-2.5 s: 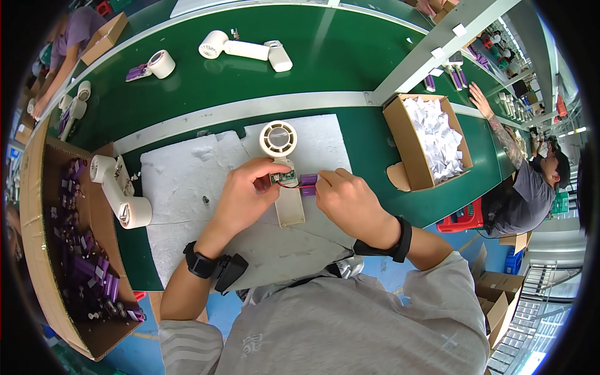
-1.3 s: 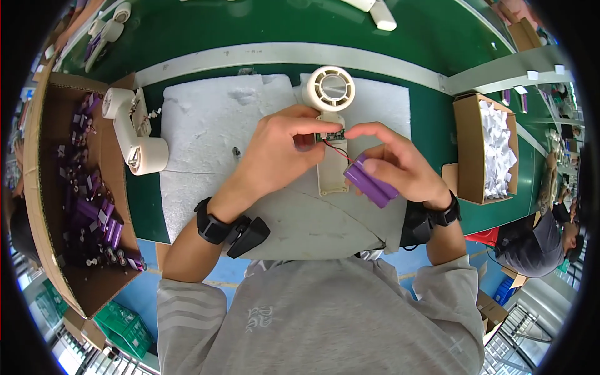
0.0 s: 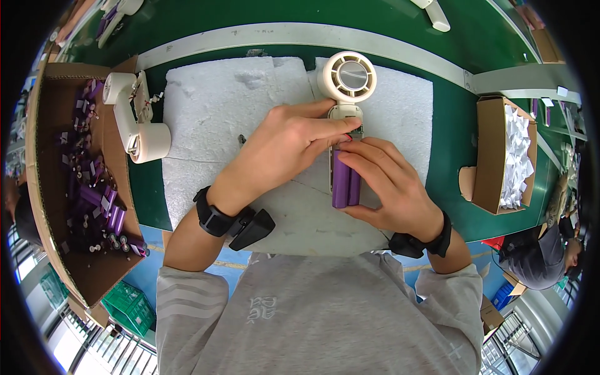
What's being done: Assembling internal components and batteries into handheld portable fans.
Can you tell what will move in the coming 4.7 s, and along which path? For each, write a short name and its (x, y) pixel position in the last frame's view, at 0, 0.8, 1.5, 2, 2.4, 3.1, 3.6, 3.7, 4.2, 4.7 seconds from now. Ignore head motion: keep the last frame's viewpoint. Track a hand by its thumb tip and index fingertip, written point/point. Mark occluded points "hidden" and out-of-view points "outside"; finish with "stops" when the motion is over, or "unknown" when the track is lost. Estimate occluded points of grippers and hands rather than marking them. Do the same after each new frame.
white handheld fan body: (347, 117) (339, 115) (331, 120) (328, 120) (328, 122) (316, 62) outside stops
purple battery pack: (346, 178) (344, 164) (337, 163) (335, 161) (335, 167) (334, 109) outside stops
white handheld fan body: (424, 4) (424, 4) (424, 4) (424, 4) (424, 4) (424, 4) (459, 12) (454, 12) (350, 119) (332, 152)
left hand: (331, 137)/(353, 119) (340, 136)/(358, 118) (343, 160)/(360, 119) (343, 160)/(360, 122) (343, 161)/(358, 121) (335, 109)/(333, 53) (333, 93)/(329, 49) (333, 92)/(327, 51) (286, 52)/(278, 24) (121, 178)/(105, 171)
right hand: (349, 203)/(342, 159) (352, 189)/(354, 155) (348, 188)/(359, 164) (350, 189)/(364, 158) (349, 188)/(351, 128) (352, 123)/(343, 74) (469, 27)/(478, 17) (463, 25)/(470, 9) (396, 155)/(369, 123) (352, 162)/(336, 155)

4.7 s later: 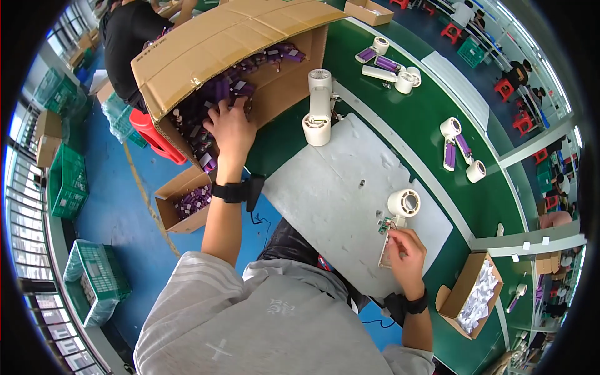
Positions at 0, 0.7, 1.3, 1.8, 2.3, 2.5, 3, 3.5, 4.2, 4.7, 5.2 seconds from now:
white handheld fan body: (397, 223) (396, 224) (408, 223) (415, 223) stops
purple battery pack: hidden (285, 98) (419, 241) (413, 241) (408, 243) (407, 244) (418, 245) (416, 252) (415, 249) (412, 249) (418, 245)
left hand: (247, 117)/(246, 99) (299, 121)/(295, 88) (394, 235)/(416, 208) (395, 227)/(411, 220) (392, 222)/(404, 225) (394, 219)/(403, 224) (397, 230)/(404, 228) (409, 226)/(400, 226) (395, 228)/(406, 222) (397, 224)/(410, 217) (398, 223)/(415, 219)
right hand: (392, 241)/(390, 231) (412, 237)/(417, 229) (407, 231)/(417, 226) (402, 231)/(414, 227) (397, 234)/(409, 230) (396, 236)/(407, 230) (403, 235)/(416, 228) (407, 238)/(411, 237) (405, 234)/(408, 228) (402, 234)/(405, 230) (409, 231)/(417, 226)

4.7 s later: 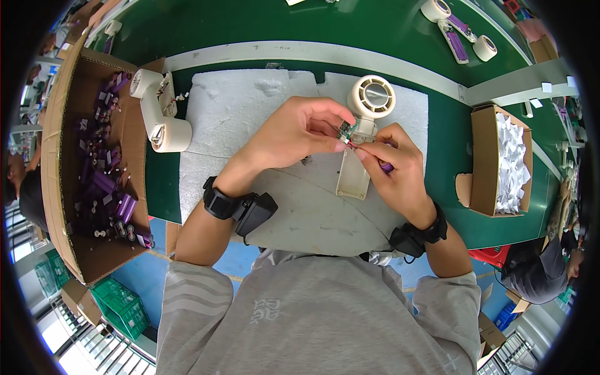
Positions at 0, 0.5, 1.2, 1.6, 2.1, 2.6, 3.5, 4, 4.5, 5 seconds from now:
white handheld fan body: (363, 133) (366, 133) (367, 131) (366, 132) (365, 132) (362, 134) (362, 135) (365, 134) (352, 114) (348, 114)
purple battery pack: (386, 164) (389, 157) (391, 156) (389, 154) (394, 152) (394, 155) (391, 158) (393, 162) (377, 162) (377, 162)
white handheld fan body: outside outside outside outside outside outside outside outside (431, 15) (436, 52)
left hand: (341, 150)/(354, 126) (343, 145)/(362, 126) (346, 146)/(359, 131) (345, 147)/(357, 136) (351, 152)/(363, 122) (349, 153)/(366, 126) (353, 149)/(367, 130) (352, 141)/(368, 134) (335, 130)/(356, 115) (339, 132)/(358, 116)
right hand: (360, 153)/(360, 145) (366, 146)/(372, 133) (362, 146)/(371, 123) (360, 147)/(368, 125) (364, 142)/(371, 128) (370, 145)/(373, 133) (370, 144)/(374, 131) (374, 163)/(376, 139) (424, 30)/(409, 3) (435, 66)/(423, 45)

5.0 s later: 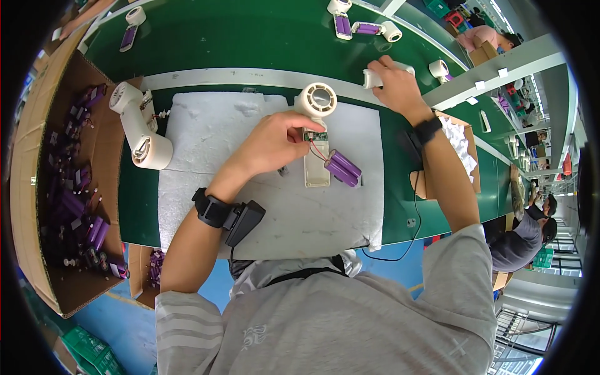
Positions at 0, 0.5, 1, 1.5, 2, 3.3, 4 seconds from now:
white handheld fan body: (386, 75) (403, 143) stops
right hand: (383, 88)/(373, 71) (410, 171)/(409, 160) (350, 178)/(345, 154) (360, 156)/(359, 149) (354, 165)/(356, 163) (363, 159)/(364, 157) (342, 167)/(340, 134)

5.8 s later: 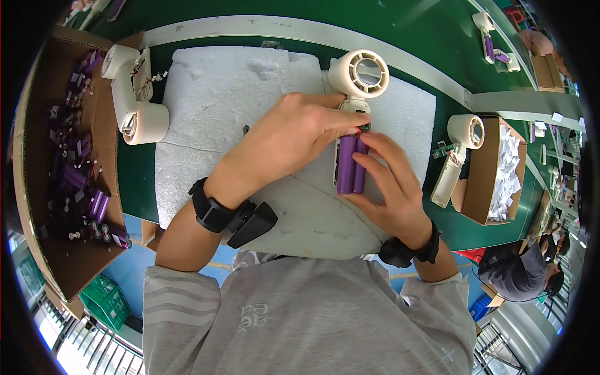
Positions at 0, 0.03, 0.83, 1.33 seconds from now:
left hand: (348, 133)/(368, 115) (348, 133)/(367, 115) (349, 156)/(367, 117) (349, 162)/(367, 119)
right hand: (348, 193)/(355, 155) (349, 191)/(356, 154) (351, 182)/(366, 156) (347, 180)/(362, 135)

